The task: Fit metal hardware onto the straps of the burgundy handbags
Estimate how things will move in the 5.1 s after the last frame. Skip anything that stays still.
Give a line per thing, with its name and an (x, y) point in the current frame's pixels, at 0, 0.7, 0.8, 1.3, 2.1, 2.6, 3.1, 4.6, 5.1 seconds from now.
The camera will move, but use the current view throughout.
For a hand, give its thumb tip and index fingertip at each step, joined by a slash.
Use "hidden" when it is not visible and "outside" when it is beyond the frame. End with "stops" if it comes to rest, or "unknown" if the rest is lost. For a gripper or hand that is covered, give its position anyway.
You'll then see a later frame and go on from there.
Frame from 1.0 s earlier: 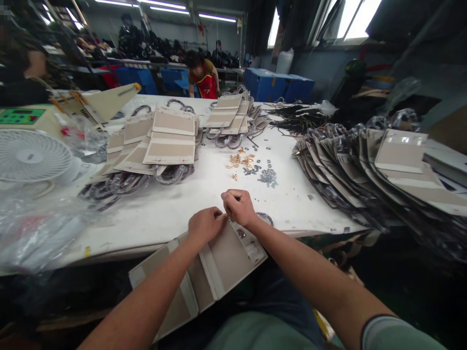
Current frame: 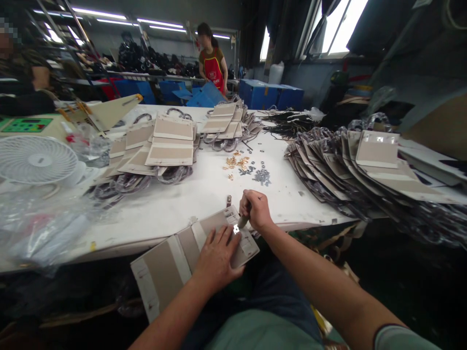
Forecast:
burgundy handbag panel with beige backing: (188, 259) (185, 259) (185, 260) (184, 260) (185, 262) (186, 264) (185, 262) (238, 302) (246, 278)
small hand tool: (244, 218) (229, 217) (232, 217) (245, 216) (218, 217) (212, 216) (224, 221) hidden hidden
right hand: (244, 192)/(247, 207) (222, 202)/(228, 217) (216, 205)/(224, 219) (256, 189)/(259, 199) (206, 213)/(219, 224) (199, 216)/(213, 226) (218, 198)/(226, 215) (298, 224)/(278, 242) (293, 213)/(295, 239)

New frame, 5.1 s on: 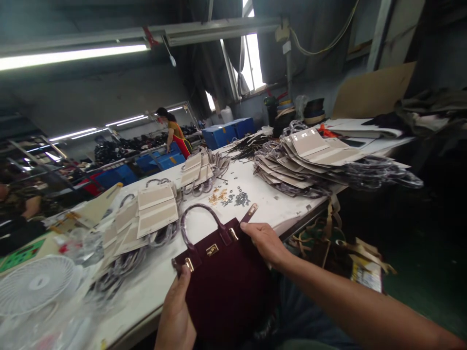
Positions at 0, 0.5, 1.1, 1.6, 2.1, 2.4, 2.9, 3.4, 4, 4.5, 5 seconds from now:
burgundy handbag panel with beige backing: (226, 287) (232, 280) (220, 273) (204, 300) (268, 313) (246, 274) (254, 252) (254, 247) (252, 245) (250, 248) (253, 249)
small hand tool: hidden hidden hidden hidden hidden hidden (225, 232) (218, 248) (210, 246) (200, 250) (211, 256)
left hand: (190, 264)/(198, 252) (198, 268)/(205, 256) (199, 265)/(199, 252) (160, 315)/(134, 288) (207, 349)/(230, 296) (218, 294)/(226, 284) (226, 275)/(227, 273) (228, 266)/(228, 268) stops
right hand: (241, 223)/(254, 240) (249, 223)/(255, 241) (237, 265)/(238, 251) (208, 273)/(200, 249) (248, 297)/(240, 283) (221, 264)/(217, 255) (224, 244)/(222, 239) (217, 224)/(226, 235) (197, 248)/(212, 254) (187, 256)/(204, 258) (207, 238)/(216, 252)

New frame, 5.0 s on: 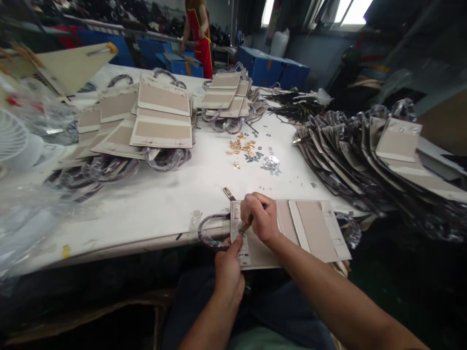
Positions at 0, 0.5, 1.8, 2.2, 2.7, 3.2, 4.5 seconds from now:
burgundy handbag panel with beige backing: (289, 233) (296, 232) (286, 231) (278, 228) (278, 231) (280, 231) (287, 232)
small hand tool: (246, 224) (250, 205) (273, 229) (270, 228) hidden hidden (262, 240)
small silver metal backing plate: hidden hidden hidden hidden hidden (273, 164) (242, 205)
left hand: (245, 235)/(242, 233) (245, 235)/(244, 229) (237, 221)/(238, 205) (231, 220)/(234, 205) (232, 221)/(237, 204) stops
right hand: (247, 197)/(251, 220) (249, 209)/(246, 208) (249, 213)/(245, 214) (245, 216)/(240, 212) (275, 172)/(271, 167) (273, 169)/(269, 164) (246, 209)/(246, 207)

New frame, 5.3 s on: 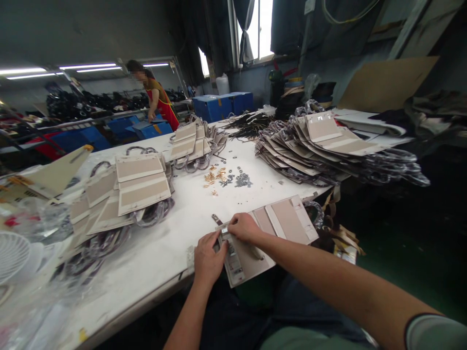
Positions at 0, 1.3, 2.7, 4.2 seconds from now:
small hand tool: (255, 252) (255, 252) (212, 206) (216, 211)
left hand: (224, 241)/(222, 230) (231, 223)/(221, 232) (222, 227)/(218, 232) unknown
right hand: (232, 229)/(229, 229) (229, 229)/(227, 228) (195, 204)/(211, 212) (198, 212)/(212, 218)

